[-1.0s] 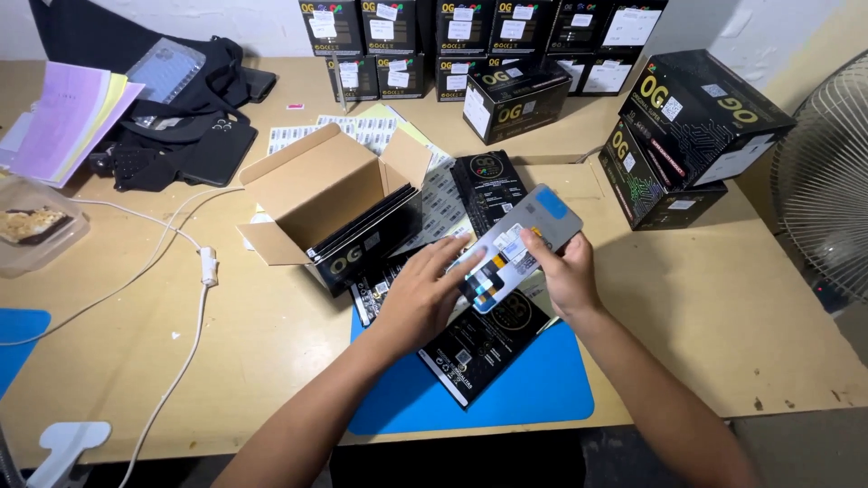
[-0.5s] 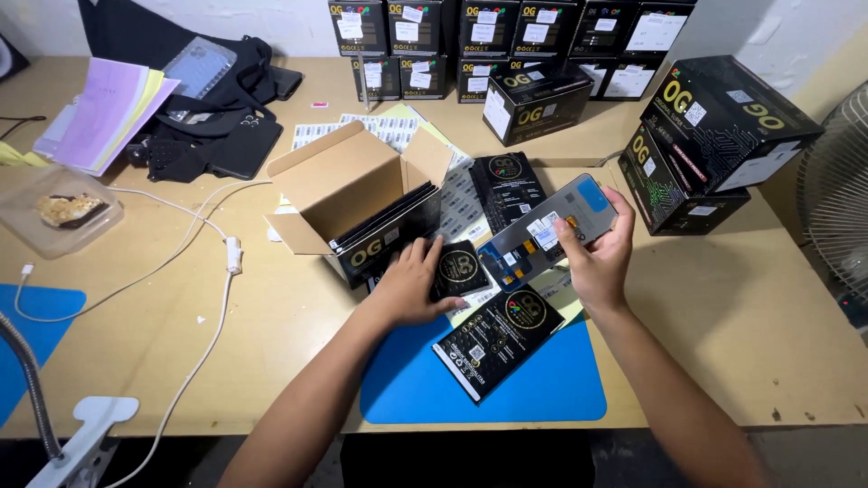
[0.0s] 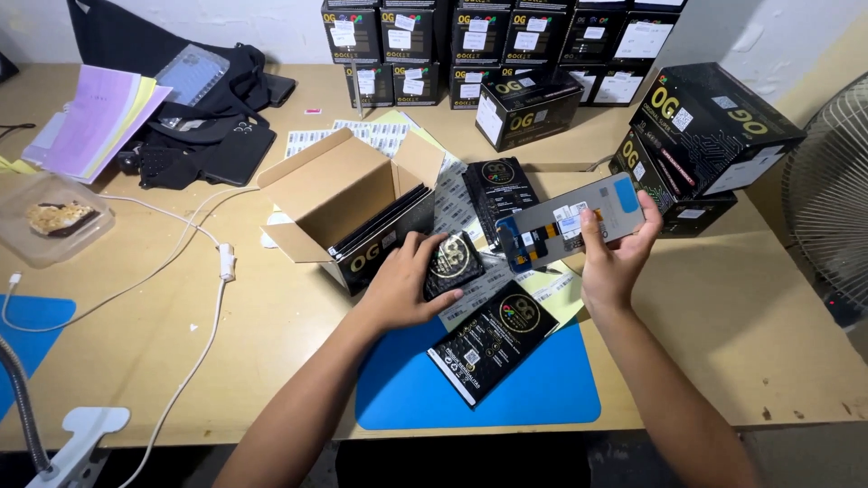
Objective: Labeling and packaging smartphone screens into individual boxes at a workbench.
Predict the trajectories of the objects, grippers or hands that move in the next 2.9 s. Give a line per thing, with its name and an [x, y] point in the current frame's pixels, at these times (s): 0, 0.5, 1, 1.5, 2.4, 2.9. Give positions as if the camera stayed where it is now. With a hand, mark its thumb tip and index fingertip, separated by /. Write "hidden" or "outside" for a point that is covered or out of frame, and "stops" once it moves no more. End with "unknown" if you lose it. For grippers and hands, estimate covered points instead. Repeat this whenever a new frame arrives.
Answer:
smartphone screen with gray back and blue tab: [570, 224] [560, 228] [497, 245] hidden hidden hidden
black printed screen sleeve: [431, 272] [451, 286] [437, 284] [471, 262] hidden hidden
black printed screen sleeve: [505, 188] [505, 188] [505, 188] [505, 188] [504, 200] [522, 200]
left hand: [461, 297]/[443, 235] [497, 313]/[462, 235] [483, 303]/[455, 233] [441, 269]/[449, 243] [341, 237]/[341, 196] [384, 227]/[371, 212]
right hand: [585, 214]/[643, 196] [572, 220]/[628, 200] [508, 258]/[526, 228] [529, 256]/[526, 230] [536, 224]/[541, 208] [555, 224]/[562, 213]

